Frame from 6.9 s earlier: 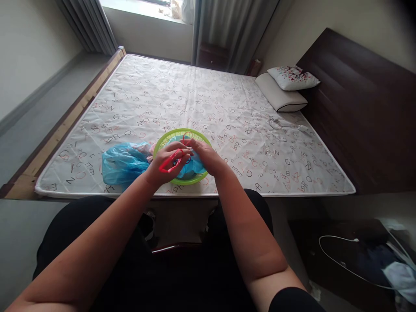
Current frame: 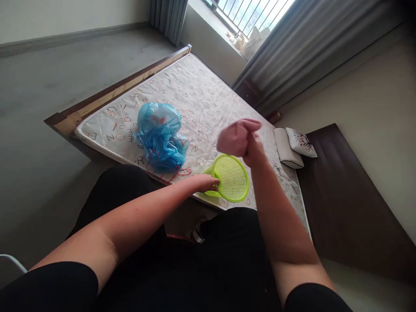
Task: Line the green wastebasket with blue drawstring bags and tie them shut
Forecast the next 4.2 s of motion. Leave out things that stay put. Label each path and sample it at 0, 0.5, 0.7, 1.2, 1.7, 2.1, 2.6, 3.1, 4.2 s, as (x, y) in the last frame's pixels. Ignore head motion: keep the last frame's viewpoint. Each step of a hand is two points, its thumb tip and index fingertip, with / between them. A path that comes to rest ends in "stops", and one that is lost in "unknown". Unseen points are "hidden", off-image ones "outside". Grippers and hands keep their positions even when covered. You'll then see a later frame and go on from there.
green plastic wastebasket: (227, 178) (228, 176) (226, 174) (246, 183) (252, 184) stops
blue drawstring bag: (165, 151) (165, 151) (169, 147) (200, 169) (217, 182) (225, 177) (227, 182) (230, 184) (223, 179)
pink cloth: (235, 138) (198, 149) (203, 149) stops
right hand: (245, 129)/(236, 129) (240, 178)/(242, 173) (242, 187)/(248, 178) (268, 187)/(267, 180) (220, 175)/(218, 172) (233, 172)/(231, 168) (242, 165)/(239, 167) (231, 165)/(229, 163) (237, 167)/(236, 166)

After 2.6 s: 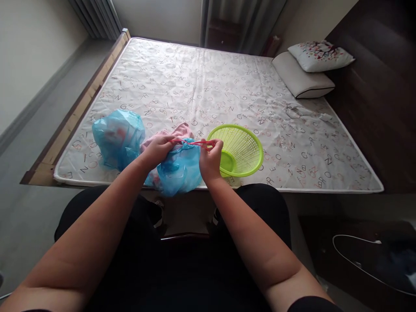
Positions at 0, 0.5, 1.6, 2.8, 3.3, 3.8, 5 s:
left hand: (179, 140)/(180, 144) (160, 119)/(188, 137) (167, 133)/(166, 134) (146, 129)/(145, 126) (180, 149)/(183, 147) (148, 128)/(141, 127) (146, 123)/(134, 107)
right hand: (204, 137)/(209, 140) (186, 145)/(191, 142) (202, 142)/(201, 141) (203, 141)/(206, 144) (199, 134)/(199, 138) (201, 134)/(198, 147) (193, 144)/(193, 158)

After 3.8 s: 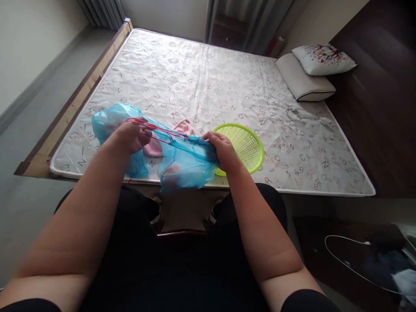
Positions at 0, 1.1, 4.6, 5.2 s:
blue drawstring bag: (185, 160) (177, 159) (194, 145) (194, 145)
blue drawstring bag: (114, 126) (114, 126) (122, 135) (131, 153)
left hand: (151, 122)/(144, 121) (149, 116)/(137, 99) (165, 158)/(162, 160) (164, 149)/(158, 149)
right hand: (206, 130)/(202, 143) (197, 141)/(197, 155) (171, 162)/(166, 156) (172, 153)/(174, 155)

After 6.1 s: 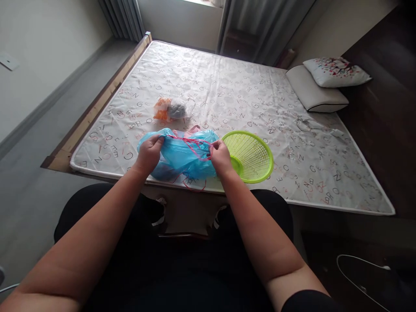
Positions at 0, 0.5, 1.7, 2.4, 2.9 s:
left hand: (164, 137)/(168, 141) (172, 148)/(177, 149) (199, 157)/(196, 159) (204, 157)/(200, 155) (208, 159)/(204, 157)
right hand: (208, 146)/(210, 147) (192, 151)/(192, 151) (217, 146)/(218, 137) (202, 157)/(199, 157) (209, 154)/(205, 155)

